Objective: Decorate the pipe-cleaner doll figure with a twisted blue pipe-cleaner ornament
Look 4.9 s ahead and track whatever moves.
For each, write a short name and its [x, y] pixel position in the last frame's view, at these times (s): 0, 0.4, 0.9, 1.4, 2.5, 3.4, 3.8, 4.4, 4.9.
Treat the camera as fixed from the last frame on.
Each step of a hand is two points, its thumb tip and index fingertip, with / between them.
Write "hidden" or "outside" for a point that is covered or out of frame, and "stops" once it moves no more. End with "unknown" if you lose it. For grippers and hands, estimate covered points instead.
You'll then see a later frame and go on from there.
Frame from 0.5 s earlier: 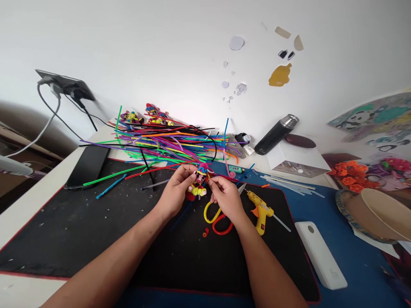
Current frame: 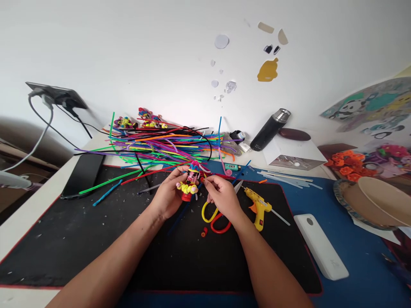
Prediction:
left hand: [189, 174]/[189, 170] [188, 174]/[189, 170] [194, 178]/[193, 174] stops

